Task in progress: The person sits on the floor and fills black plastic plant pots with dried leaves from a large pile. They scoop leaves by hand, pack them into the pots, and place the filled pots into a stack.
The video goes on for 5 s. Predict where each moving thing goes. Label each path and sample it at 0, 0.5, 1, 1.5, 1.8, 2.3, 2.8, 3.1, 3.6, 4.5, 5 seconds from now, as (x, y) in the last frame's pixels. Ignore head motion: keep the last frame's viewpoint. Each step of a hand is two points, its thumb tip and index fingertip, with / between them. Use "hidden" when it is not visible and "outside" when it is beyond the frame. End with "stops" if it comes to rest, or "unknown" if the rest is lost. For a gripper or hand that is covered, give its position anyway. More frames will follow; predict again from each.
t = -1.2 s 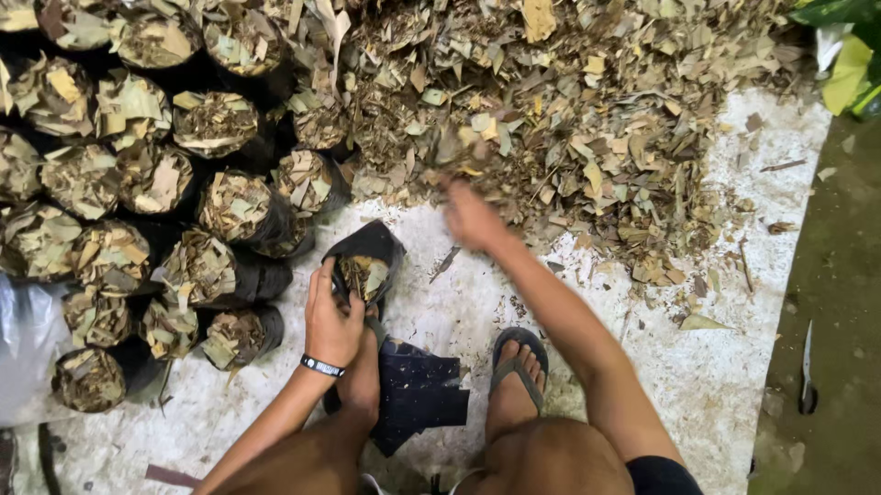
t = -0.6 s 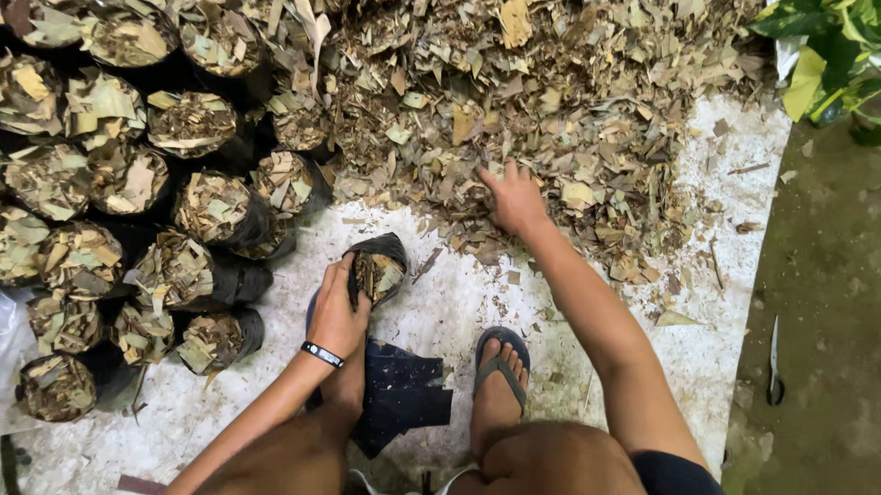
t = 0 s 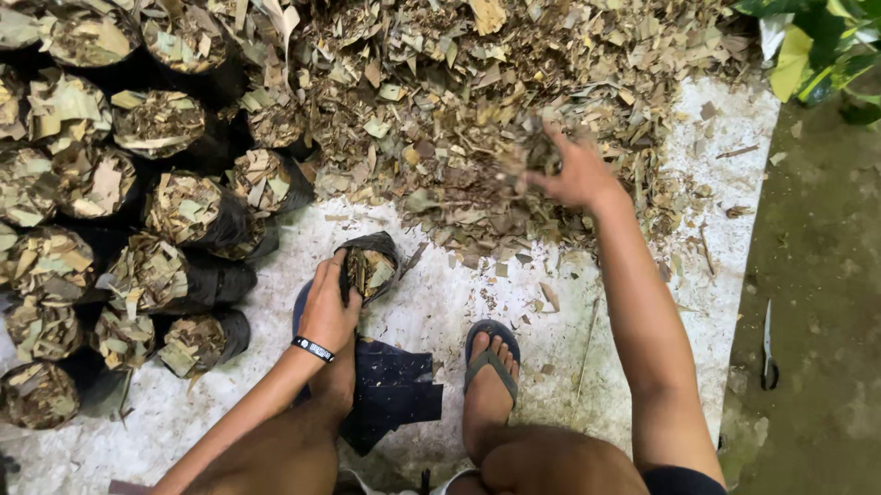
small black plastic plant pot: (369, 268) (374, 266) (373, 266) (383, 269) (381, 267) (387, 270) (432, 225) (442, 221) (433, 230) (428, 243) (428, 244)
handful of dried leaves: hidden hidden hidden hidden hidden hidden (509, 179) (507, 182) (436, 209) hidden hidden
left hand: (353, 289)/(341, 248) (357, 292)/(346, 252) (358, 289)/(347, 247) (366, 293)/(357, 251) (365, 292)/(356, 250) (370, 292)/(364, 251) (412, 242)/(411, 197) (421, 236)/(423, 194) (426, 235)/(421, 207) (413, 242)/(428, 211) (419, 238)/(427, 218)
right hand: (521, 177)/(544, 123) (458, 245)/(475, 227) (493, 142)/(508, 114) (428, 220)/(422, 163) (484, 186)/(474, 156) (502, 225)/(497, 151) (516, 192)/(508, 171) (505, 190)/(507, 160) (441, 253)/(423, 202) (448, 254)/(447, 250) (430, 248)/(434, 234)

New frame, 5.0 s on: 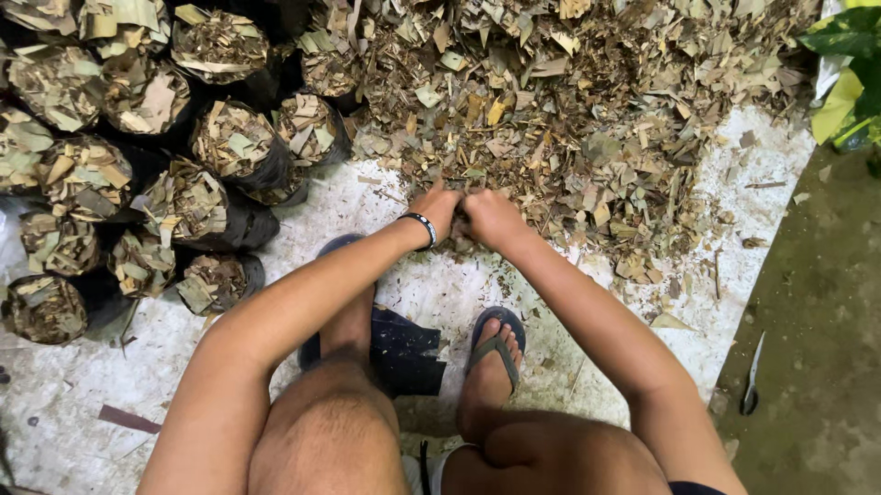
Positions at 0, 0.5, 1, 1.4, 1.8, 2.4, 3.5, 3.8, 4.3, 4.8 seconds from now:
small black plastic plant pot: (461, 220) (454, 223) (457, 222) (443, 224) (439, 228) (442, 218) (453, 224) (441, 220) (467, 243) (458, 243)
left hand: (453, 212)/(464, 194) (441, 235)/(456, 187) (440, 200)/(476, 179) (431, 230)/(417, 234) (435, 232)/(426, 237) (430, 210)/(430, 192) (434, 201)/(442, 200) (430, 206)/(440, 186) (453, 253)/(438, 228) (440, 237)/(457, 215)
right hand: (463, 224)/(469, 211) (458, 223)/(463, 208) (469, 224)/(455, 206) (444, 243)/(447, 213) (457, 223)/(448, 205) (464, 231)/(447, 203) (466, 248)/(460, 243) (460, 240)/(439, 223) (487, 239)/(487, 216) (471, 256)/(460, 238)

